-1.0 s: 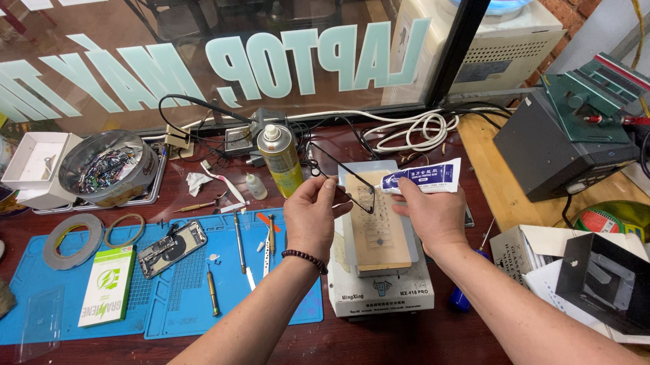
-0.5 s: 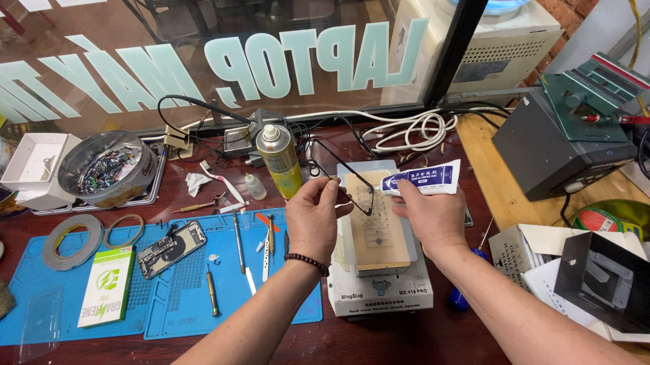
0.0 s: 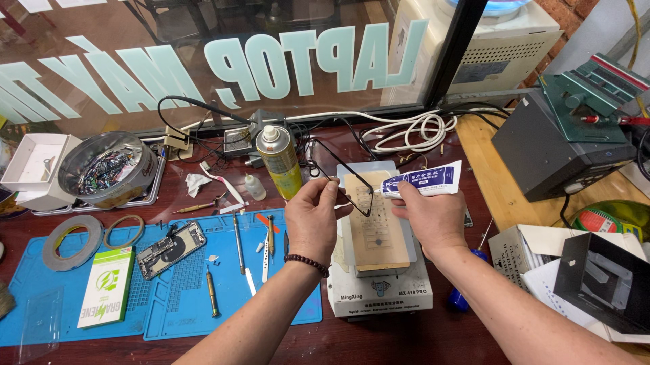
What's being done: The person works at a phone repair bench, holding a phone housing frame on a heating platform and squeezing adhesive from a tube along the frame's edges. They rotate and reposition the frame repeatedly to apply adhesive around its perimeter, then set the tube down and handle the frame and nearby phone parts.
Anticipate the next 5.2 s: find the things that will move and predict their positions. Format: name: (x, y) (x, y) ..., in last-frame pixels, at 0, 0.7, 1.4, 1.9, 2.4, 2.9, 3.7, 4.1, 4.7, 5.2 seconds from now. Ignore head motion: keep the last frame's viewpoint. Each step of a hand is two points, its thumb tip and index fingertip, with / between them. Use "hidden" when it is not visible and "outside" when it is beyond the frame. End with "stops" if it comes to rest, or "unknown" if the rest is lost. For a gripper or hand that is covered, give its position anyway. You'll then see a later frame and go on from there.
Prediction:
black phone bezel frame: (340, 178) (340, 177) (333, 189) (356, 197) (377, 215) (375, 210) stops
blue and white adhesive tube: (421, 180) (423, 180) (469, 193) (483, 187) (503, 185) (403, 157) (167, 234) (176, 226) (226, 211) (320, 197)
small white tube cap: hidden hidden hidden hidden hidden hidden hidden hidden (278, 144) (360, 109)
left hand: (333, 184)/(341, 183) (332, 181)/(341, 181) (313, 195)/(322, 195) (327, 195)/(338, 197) (355, 198)/(357, 205) (328, 157)/(350, 186) (135, 198)/(174, 209) (153, 188)/(187, 203) (211, 166)/(241, 182) (317, 150)/(340, 167)
right hand: (400, 185)/(397, 188) (401, 185)/(398, 188) (453, 188)/(444, 188) (468, 179)/(454, 179) (487, 176)/(476, 177) (393, 161)/(393, 141) (256, 238)/(245, 231) (254, 240)/(252, 241) (279, 148)/(281, 144) (369, 103)/(366, 95)

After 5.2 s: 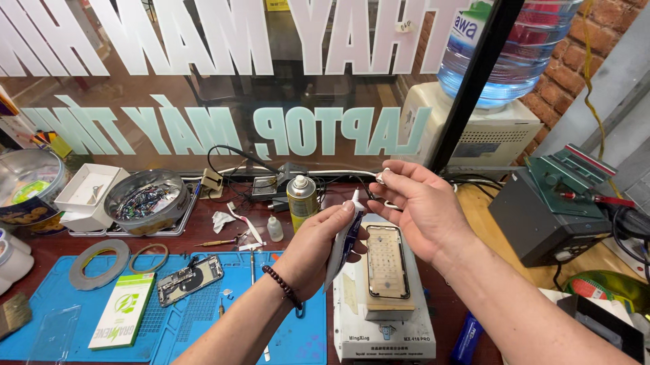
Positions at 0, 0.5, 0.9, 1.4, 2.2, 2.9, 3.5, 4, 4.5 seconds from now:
blue and white adhesive tube: (345, 241) (348, 239) (338, 232) (337, 230) (331, 235) (277, 248) (243, 225) (207, 219) (203, 236)
small white tube cap: (382, 176) (374, 173) (360, 173) (359, 173) (352, 177) (298, 240) (262, 212) (236, 213) (216, 213)
left hand: (347, 204)/(363, 219) (357, 208)/(369, 214) (348, 207)/(359, 210) (349, 204)/(360, 209) (343, 211)/(353, 218) (296, 252)/(296, 245) (257, 230)/(256, 228) (224, 218)/(211, 210) (304, 206)/(306, 210)
right hand: (389, 173)/(386, 166) (386, 168)/(382, 162) (369, 168)/(364, 162) (370, 167)/(365, 162) (355, 173)/(349, 168) (299, 232)/(309, 237) (276, 238)/(284, 228) (344, 269)/(344, 267) (469, 273)/(503, 262)

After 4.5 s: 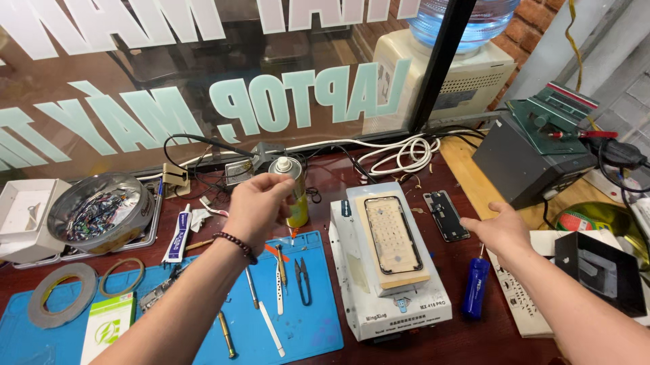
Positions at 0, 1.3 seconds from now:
black phone screen panel: (446, 215) (446, 202)
left hand: (292, 182)/(295, 185) (362, 173)/(363, 178)
right hand: (464, 221)/(494, 204) (437, 202)/(444, 203)

